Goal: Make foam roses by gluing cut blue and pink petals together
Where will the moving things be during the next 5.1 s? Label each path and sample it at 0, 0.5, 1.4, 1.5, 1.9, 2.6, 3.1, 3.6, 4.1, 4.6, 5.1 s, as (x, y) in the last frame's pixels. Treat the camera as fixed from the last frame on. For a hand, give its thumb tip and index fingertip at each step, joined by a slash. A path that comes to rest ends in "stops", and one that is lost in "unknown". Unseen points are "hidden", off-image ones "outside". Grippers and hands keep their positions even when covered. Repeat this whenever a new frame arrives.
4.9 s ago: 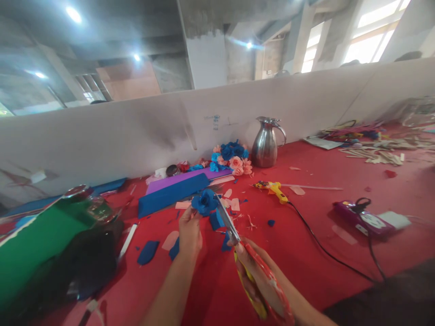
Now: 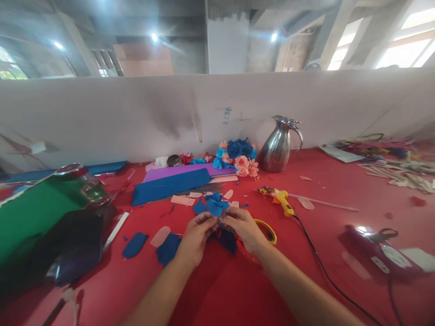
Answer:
blue foam rose: (216, 205) (217, 214) (218, 216) (218, 216) (217, 216) (223, 209) (222, 212) (217, 209) (221, 212) (223, 211) (258, 174)
left hand: (220, 219)/(217, 217) (220, 221)/(220, 216) (217, 220)/(220, 214) (218, 221)/(220, 214) (220, 223)/(218, 221) (221, 220)/(224, 214) (220, 221)/(221, 219) (216, 219)/(218, 218) (207, 221)/(214, 223) (208, 215)/(212, 219) (198, 209)/(193, 197)
right hand: (218, 216)/(215, 218) (219, 220)/(217, 223) (227, 224)/(223, 233) (227, 223)/(223, 233) (226, 223)/(224, 224) (227, 216)/(225, 216) (222, 221)/(228, 196) (236, 209)/(233, 200) (232, 213)/(229, 208) (232, 211)/(230, 210) (268, 177)/(267, 178)

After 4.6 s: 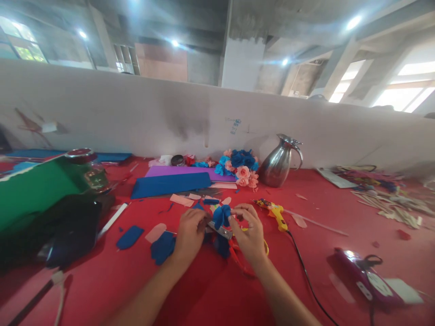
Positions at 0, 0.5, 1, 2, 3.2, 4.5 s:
blue foam rose: (222, 216) (259, 185) (258, 188) (256, 193) stops
scissors with yellow and red handles: (232, 239) (232, 239) (232, 239) (232, 239) (232, 239) (248, 234)
yellow hot glue gun: (277, 213) (277, 213) (277, 213) (277, 213) (296, 208) (301, 217)
left hand: (207, 217)/(210, 222) (199, 210)/(196, 198) (203, 220)/(212, 209) (201, 221)/(213, 214) (201, 216)/(208, 213) (182, 242)/(186, 236)
right hand: (232, 216)/(229, 215) (269, 189)/(267, 190) (258, 161)/(255, 160) (261, 173)/(253, 165) (297, 217)/(299, 217) (259, 247)/(252, 239)

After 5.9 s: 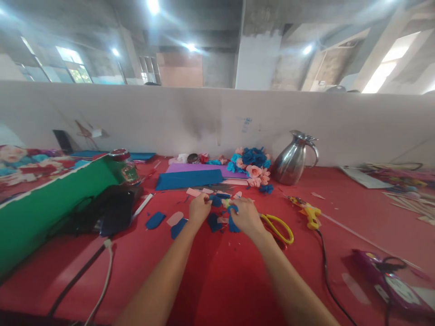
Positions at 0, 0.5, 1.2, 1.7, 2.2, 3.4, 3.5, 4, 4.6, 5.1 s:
small stack of blue foam petals: (233, 225) (233, 225) (233, 225) (237, 224) (238, 206) (231, 207) (230, 210) (234, 207) stops
blue foam scrap: (213, 222) (213, 222) (213, 222) (213, 222) (214, 208) (228, 219) (225, 218) (224, 213) hidden hidden
blue foam petal: (215, 200) (164, 194) (158, 222) stops
left hand: (209, 201)/(210, 201) (165, 199)/(164, 197) (152, 225)/(161, 216) (196, 224)/(200, 217) (209, 210)/(212, 205) (228, 212)/(229, 211) (222, 210)/(223, 212) (226, 218)/(228, 203) (223, 197)/(227, 195) (223, 194)/(220, 195)
right hand: (235, 210)/(230, 206) (236, 211)/(231, 208) (245, 212)/(240, 211) (239, 222)/(236, 217) (250, 206)/(245, 203) (235, 211)/(230, 210) (239, 209)/(234, 206) (256, 217)/(258, 210) (257, 211)/(258, 208) (246, 209)/(241, 205)

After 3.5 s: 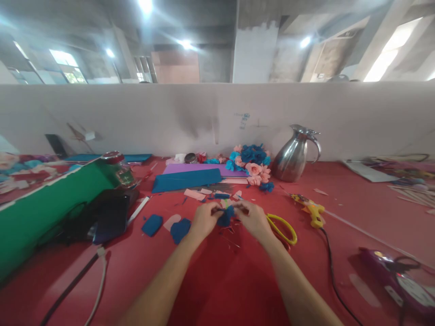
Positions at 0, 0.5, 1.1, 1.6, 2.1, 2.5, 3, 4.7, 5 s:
small stack of blue foam petals: (229, 211) (234, 207) (234, 207) (234, 207) (234, 210) (242, 202) (243, 199) (236, 210) (235, 208)
left hand: (221, 212)/(222, 214) (225, 220)/(227, 204) (221, 197)/(226, 195) (221, 194)/(219, 195) (219, 210)/(220, 209) (228, 224)/(237, 219) (243, 223)/(245, 216) unknown
right hand: (238, 210)/(233, 207) (256, 218)/(258, 210) (257, 211)/(259, 208) (246, 210)/(241, 205) (239, 216)/(236, 211) (245, 206)/(242, 206) (245, 203)/(243, 203) (235, 212)/(231, 212) (234, 208)/(233, 211)

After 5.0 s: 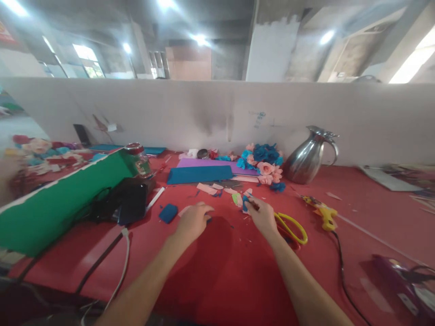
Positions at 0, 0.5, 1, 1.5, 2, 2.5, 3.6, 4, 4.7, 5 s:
scissors with yellow and red handles: (279, 222) (279, 222) (279, 222) (279, 222) (271, 215) (266, 204) (250, 217) (251, 217) (272, 208) (272, 209)
small stack of blue foam petals: (245, 204) (236, 204) (234, 205) (229, 204) (224, 200) (220, 199) (220, 199) (220, 199) (215, 194) (218, 195)
left hand: (208, 215)/(215, 212) (238, 206)/(233, 210) (235, 204)/(234, 206) (233, 202)/(231, 201) (228, 199)/(223, 198) (222, 196)/(219, 194) (224, 197)/(219, 197) (223, 196)/(219, 196) (218, 189)/(220, 193) (219, 188)/(224, 191)
right hand: (246, 203)/(245, 206) (238, 204)/(237, 201) (236, 205)/(239, 207) (232, 205)/(234, 209) (278, 227)/(273, 215) (260, 214)/(261, 201) (247, 221)/(240, 215) (246, 222)/(241, 214) (272, 214)/(271, 207) (271, 213)/(269, 206)

